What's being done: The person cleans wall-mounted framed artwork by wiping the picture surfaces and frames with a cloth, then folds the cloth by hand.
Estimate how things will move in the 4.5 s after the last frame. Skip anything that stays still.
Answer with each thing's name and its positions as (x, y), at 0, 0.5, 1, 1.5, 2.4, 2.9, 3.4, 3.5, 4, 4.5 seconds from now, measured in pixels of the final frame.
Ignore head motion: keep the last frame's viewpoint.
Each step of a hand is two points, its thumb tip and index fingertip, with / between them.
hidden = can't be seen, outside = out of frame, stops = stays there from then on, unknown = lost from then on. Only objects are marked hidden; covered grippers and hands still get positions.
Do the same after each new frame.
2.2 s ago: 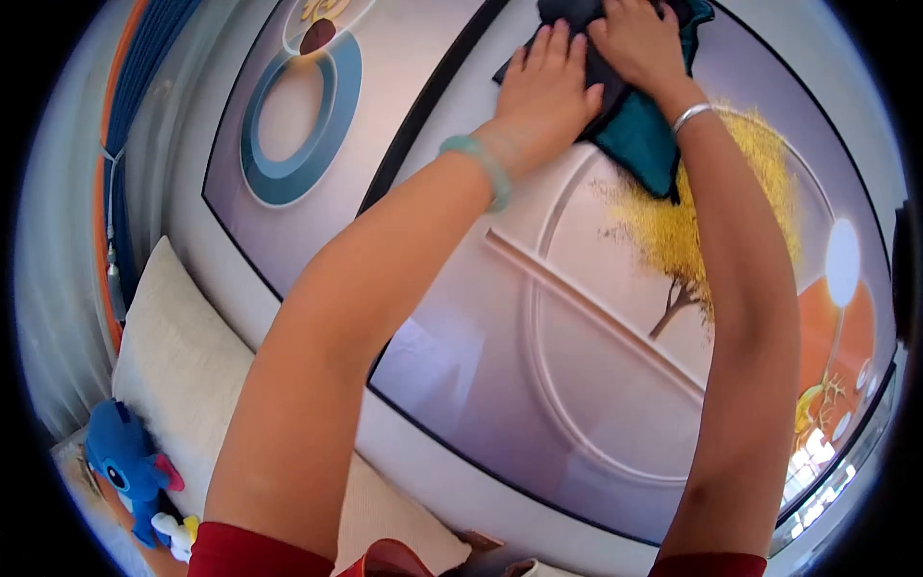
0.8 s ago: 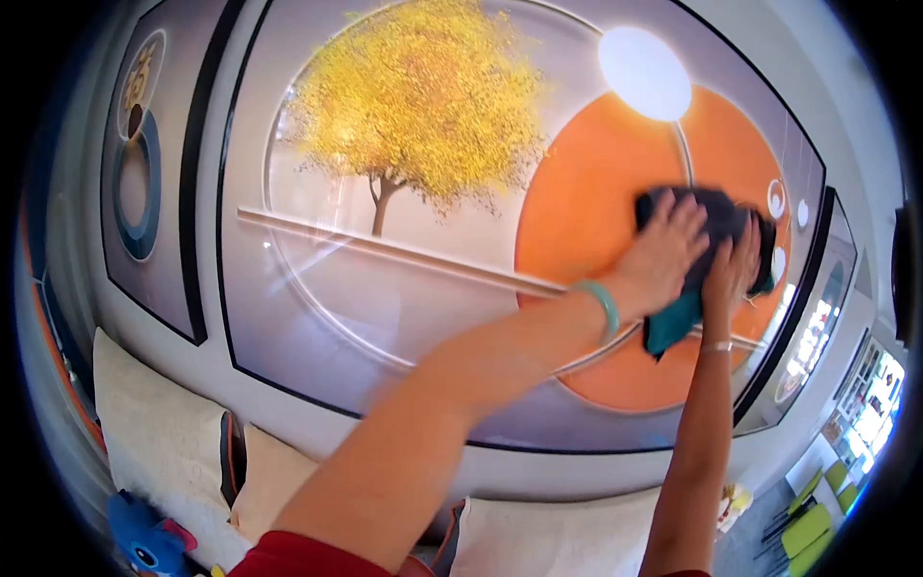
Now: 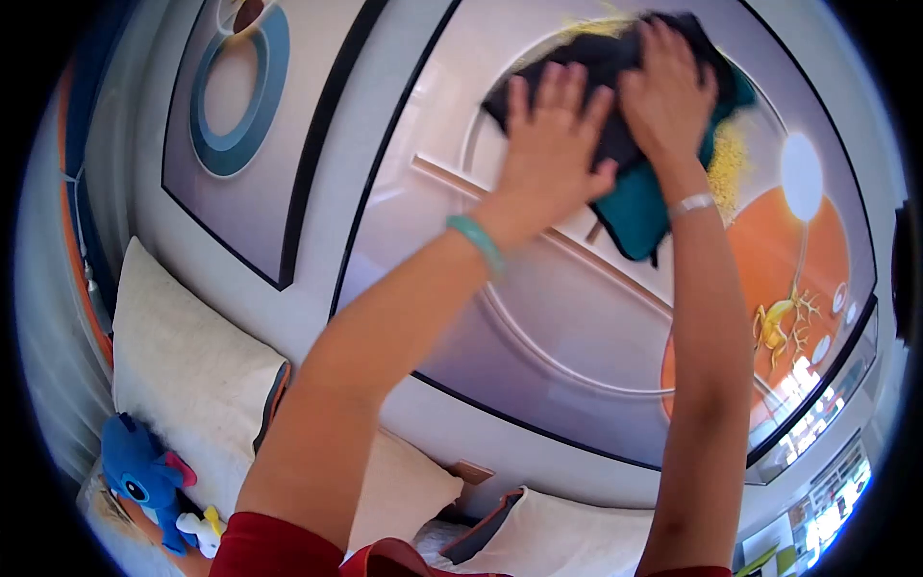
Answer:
gray and teal cleaning cloth: (617, 118) (369, 286) (712, 348) (682, 447) (365, 292) (537, 401) (676, 465) (689, 469) (705, 485) (783, 425)
left hand: (610, 165)/(604, 91) (379, 330)/(349, 299) (679, 378)/(707, 343) (654, 464)/(673, 445) (365, 337)/(340, 305) (524, 428)/(507, 401) (652, 488)/(664, 469) (663, 489)/(679, 471) (690, 494)/(705, 485) (742, 451)/(755, 420)
right hand: (639, 69)/(649, 25) (352, 295)/(333, 271) (724, 347)/(745, 317) (689, 445)/(713, 433) (342, 308)/(331, 271) (535, 418)/(525, 394) (677, 469)/(685, 450) (690, 473)/(701, 455) (707, 494)/(723, 477) (794, 444)/(807, 424)

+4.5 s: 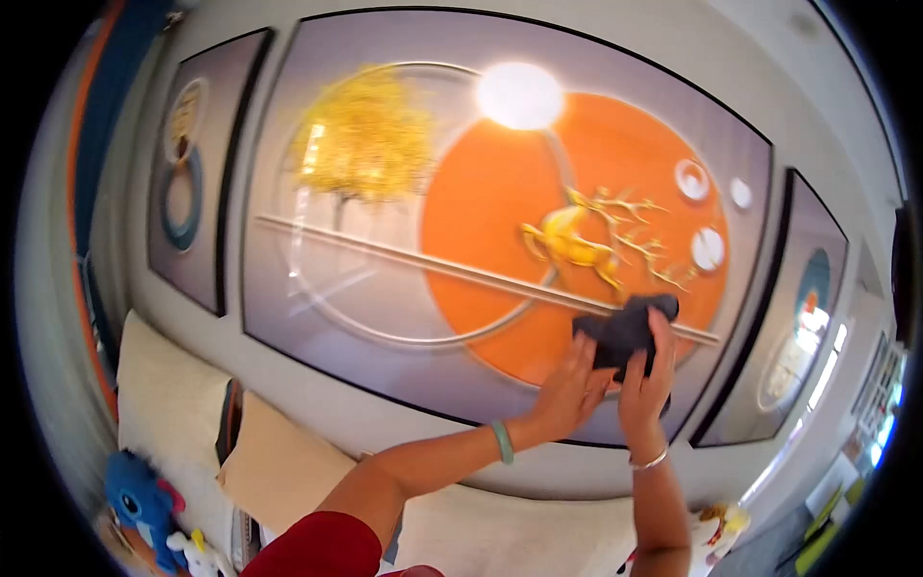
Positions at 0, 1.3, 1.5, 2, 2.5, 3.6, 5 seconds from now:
gray and teal cleaning cloth: (626, 335) (269, 199) (277, 139) (297, 46) (302, 55) (307, 51) (525, 48)
left hand: (598, 384)/(589, 343) (253, 181)/(245, 169) (268, 120)/(272, 110) (280, 83)/(285, 68) (285, 81)/(269, 58) (284, 93)/(280, 70) (496, 90)/(499, 70)
right hand: (646, 350)/(650, 317) (275, 147)/(271, 159) (271, 96)/(275, 104) (297, 3)/(328, 8) (296, 49)/(308, 31) (305, 22)/(323, 4) (536, 15)/(554, 16)

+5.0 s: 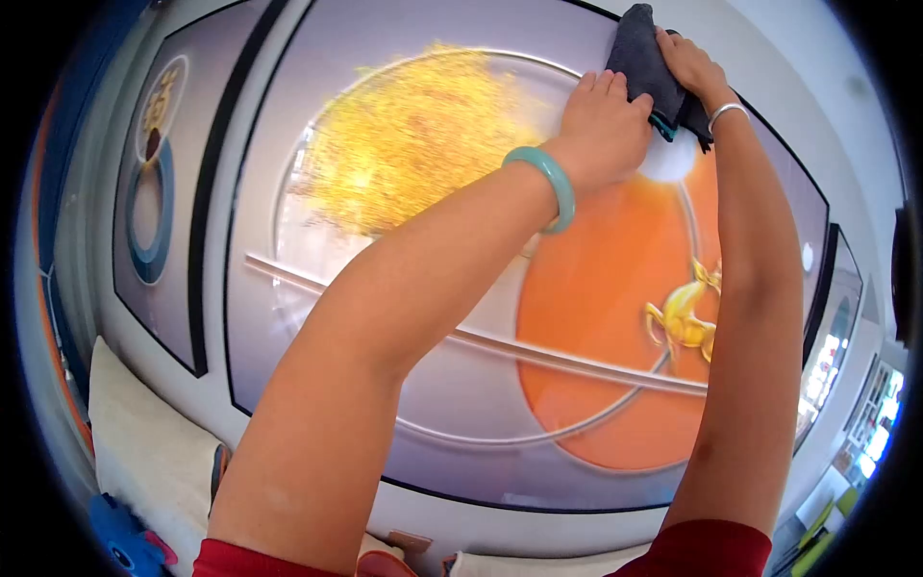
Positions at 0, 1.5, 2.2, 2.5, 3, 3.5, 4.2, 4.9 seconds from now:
gray and teal cleaning cloth: (652, 72) (816, 214) (819, 229) (818, 233) (806, 325) (768, 503) (701, 574) outside
left hand: (642, 124)/(642, 96) (813, 245)/(806, 242) (814, 240)/(811, 229) (816, 243)/(814, 230) (799, 330)/(807, 317) (744, 570)/(763, 556) (640, 568)/(651, 569) (591, 576)/(615, 568)
right hand: (655, 34)/(662, 38) (814, 167)/(810, 170) (820, 184)/(815, 187) (823, 210)/(821, 214) (814, 319)/(812, 326) (759, 460)/(757, 451) (693, 564)/(703, 541) outside

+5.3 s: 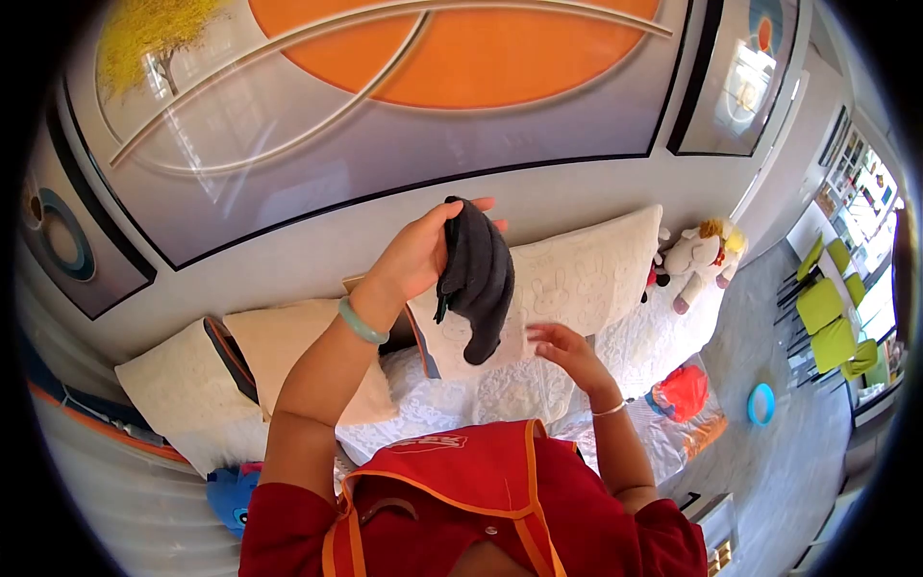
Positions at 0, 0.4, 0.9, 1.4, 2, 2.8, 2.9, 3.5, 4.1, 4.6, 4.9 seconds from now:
gray and teal cleaning cloth: (476, 277) (497, 283) outside hidden hidden (602, 308) (562, 362) outside hidden hidden (85, 82)
left hand: (456, 199)/(490, 203) (468, 189)/(479, 189) (646, 54)/outside unknown
right hand: (537, 349)/(531, 328) (543, 287)/(530, 283) outside unknown

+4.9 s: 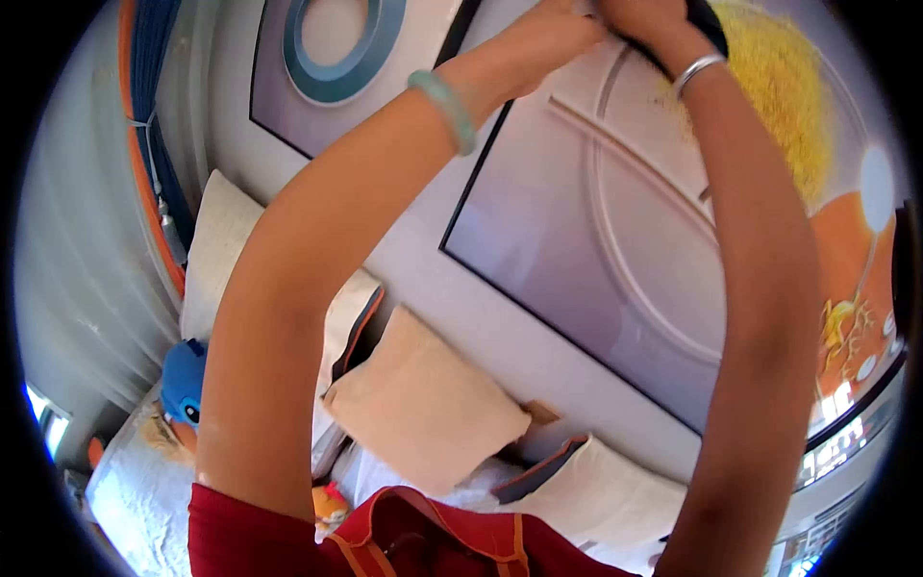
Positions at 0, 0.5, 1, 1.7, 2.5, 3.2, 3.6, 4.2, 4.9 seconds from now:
gray and teal cleaning cloth: (692, 29) (489, 275) (666, 437) outside outside outside (772, 545) hidden (843, 477)
left hand: (607, 37)/outside (466, 311)/(456, 274) (642, 457)/(649, 423) outside outside outside (784, 524)/(780, 527) unknown
right hand: outside (446, 296)/(449, 274) (638, 446)/(647, 429) outside outside outside (780, 545)/(776, 543) unknown

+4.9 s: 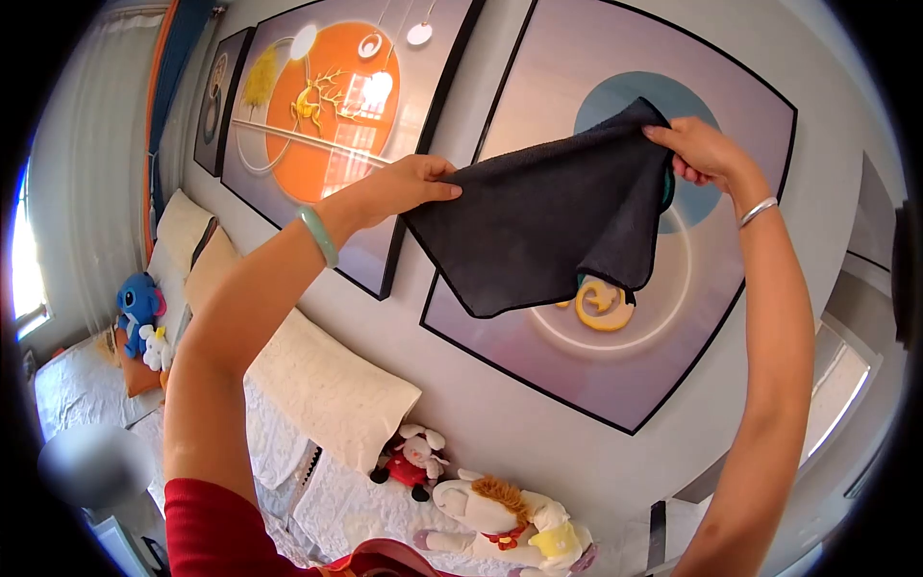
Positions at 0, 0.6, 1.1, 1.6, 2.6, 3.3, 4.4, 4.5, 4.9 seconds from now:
gray and teal cleaning cloth: (555, 213) (571, 135) (537, 35) (551, 40) (575, 40) (701, 97) (788, 166) (792, 175) (732, 400)
left hand: (462, 194)/(461, 193) (494, 106)/(493, 125) (509, 49)/(502, 29) (515, 43)/(509, 24) (571, 51)/(565, 38) (703, 128)/(687, 88) (774, 192)/(774, 151) (771, 202)/(776, 162) (660, 458)/(696, 451)
right hand: (651, 129)/(668, 155) (651, 49)/(646, 52) outside outside outside (700, 35)/(717, 29) (801, 130)/(816, 144) (817, 167)/(837, 169) (768, 371)/(775, 350)

